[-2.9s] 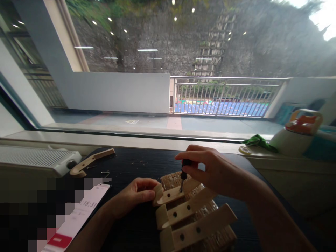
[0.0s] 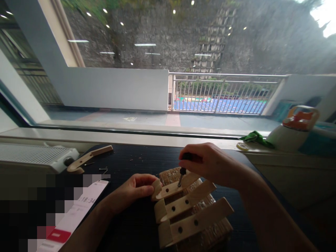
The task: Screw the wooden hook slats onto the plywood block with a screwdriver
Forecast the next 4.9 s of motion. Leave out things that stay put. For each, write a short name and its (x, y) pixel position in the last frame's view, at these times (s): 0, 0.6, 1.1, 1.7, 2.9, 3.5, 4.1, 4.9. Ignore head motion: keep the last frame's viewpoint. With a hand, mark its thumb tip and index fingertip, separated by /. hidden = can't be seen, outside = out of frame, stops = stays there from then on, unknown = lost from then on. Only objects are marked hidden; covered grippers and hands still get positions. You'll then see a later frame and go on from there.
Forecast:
right hand: (181, 163)/(182, 164) (185, 165)/(181, 164) (179, 165)/(180, 161) (181, 162)/(185, 162) (181, 165)/(184, 167) (190, 161)/(182, 159) (182, 169)/(176, 165) (181, 164)/(177, 164)

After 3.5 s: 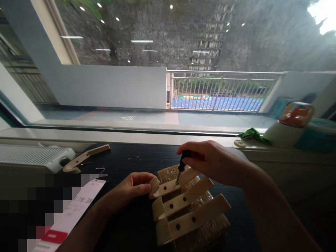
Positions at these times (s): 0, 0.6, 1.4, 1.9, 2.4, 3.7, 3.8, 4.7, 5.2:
black-handled screwdriver: (182, 165) (178, 169) (179, 168) (179, 166) (180, 167) (180, 168) (181, 167) (187, 156) (190, 161)
left hand: (153, 187)/(159, 184) (153, 187)/(159, 185) (153, 187)/(159, 184) (152, 187)/(159, 186) (152, 187)/(159, 184) (153, 188)/(160, 186) (154, 188)/(160, 186) (150, 186)/(158, 180) (101, 162)/(101, 164)
right hand: (187, 159)/(180, 157) (179, 167)/(173, 163) (178, 162)/(174, 162) (175, 160)/(178, 158) (177, 160)/(180, 160) (177, 161)/(179, 164) (176, 160)/(181, 161) (185, 152)/(188, 152) (187, 154)/(193, 156)

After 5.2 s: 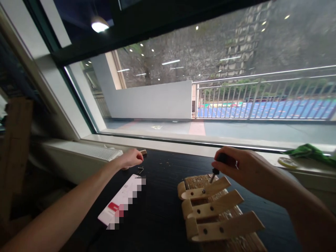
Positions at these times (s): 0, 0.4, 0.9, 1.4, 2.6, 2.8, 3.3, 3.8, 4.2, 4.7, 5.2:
black-handled screwdriver: (216, 170) (216, 170) (213, 163) (214, 153) (221, 154) (211, 160) (224, 156) (226, 158) (228, 159) (216, 175) (209, 174)
small dark screw: hidden hidden (179, 160) (186, 154) (203, 163) (205, 176) (204, 184) (203, 192) hidden hidden hidden
left hand: (143, 162)/(143, 164) (144, 165)/(145, 162) (178, 162)/(180, 158) (181, 158)/(180, 154) (199, 167)/(199, 170) (202, 177)/(203, 178) (193, 185)/(194, 188) (191, 190)/(196, 196) (194, 190)/(198, 200) (192, 194)/(198, 201) (193, 194)/(197, 198)
right hand: (213, 163)/(219, 166) (213, 165)/(219, 167) (215, 162)/(216, 161) (221, 155)/(221, 151) (227, 150)/(226, 148) (213, 157)/(212, 157) (225, 150)/(225, 152) (226, 153)/(227, 153) (227, 153)/(230, 154) (216, 173)/(215, 175) (208, 180)/(205, 180)

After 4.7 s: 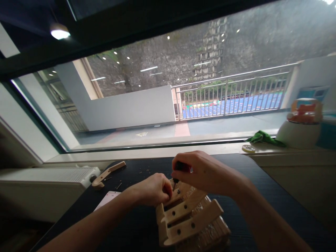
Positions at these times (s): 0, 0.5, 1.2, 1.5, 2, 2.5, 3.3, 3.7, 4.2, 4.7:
black-handled screwdriver: (176, 175) (172, 175) (171, 177) (167, 178) (159, 178) (159, 176) (162, 175) (163, 177) stops
left hand: (166, 198)/(172, 203) (166, 198)/(171, 201) (168, 198)/(171, 199) (149, 200)/(161, 184) (168, 202)/(165, 198) (169, 196)/(168, 199) stops
right hand: (176, 173)/(177, 175) (170, 182)/(169, 182) (167, 182)/(171, 184) (162, 181)/(167, 183) (154, 183)/(159, 185) (156, 180)/(161, 182) (154, 176)/(165, 175) (164, 180)/(164, 182) (167, 181)/(164, 184) (165, 182)/(167, 180)

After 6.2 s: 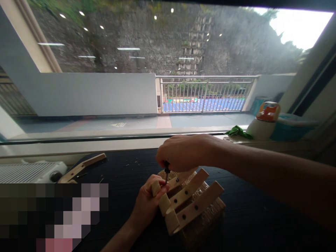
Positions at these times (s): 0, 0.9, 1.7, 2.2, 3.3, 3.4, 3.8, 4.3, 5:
right hand: (177, 164)/(167, 170) (170, 170)/(166, 173) (172, 171)/(167, 175) (174, 169)/(166, 172) (164, 171)/(167, 168) (171, 173)/(166, 169) (174, 173)/(170, 173) (172, 175)/(171, 174) (179, 174)/(178, 174)

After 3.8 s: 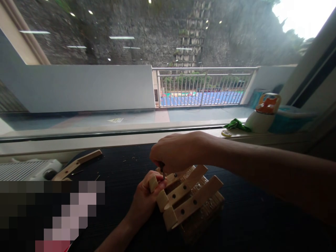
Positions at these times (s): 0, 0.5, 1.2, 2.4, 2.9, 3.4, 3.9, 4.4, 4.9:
black-handled screwdriver: (162, 167) (163, 167) (166, 167) (168, 160) (171, 165) (175, 158) (186, 158) (184, 162) (183, 159)
small dark screw: (164, 179) (166, 181) hidden hidden (171, 177) stops
small dark screw: (175, 176) (175, 176) (175, 176) (175, 176) (175, 176) (175, 176) (175, 176) (182, 173) (182, 173)
plywood block with wooden hook slats: (187, 190) (189, 191) (192, 189) stops
left hand: (167, 182)/(165, 185) (168, 188)/(167, 183) (171, 178)/(167, 181) (171, 178)/(169, 181) (172, 179)/(171, 181) (172, 181)/(173, 179) stops
right hand: (171, 169)/(168, 170) (170, 172)/(169, 171) (176, 171)/(175, 171) (170, 167)/(169, 161) (171, 162)/(174, 163) (174, 161)/(178, 159) (191, 158)/(189, 160) (190, 161)/(188, 167) (188, 157)/(185, 158)

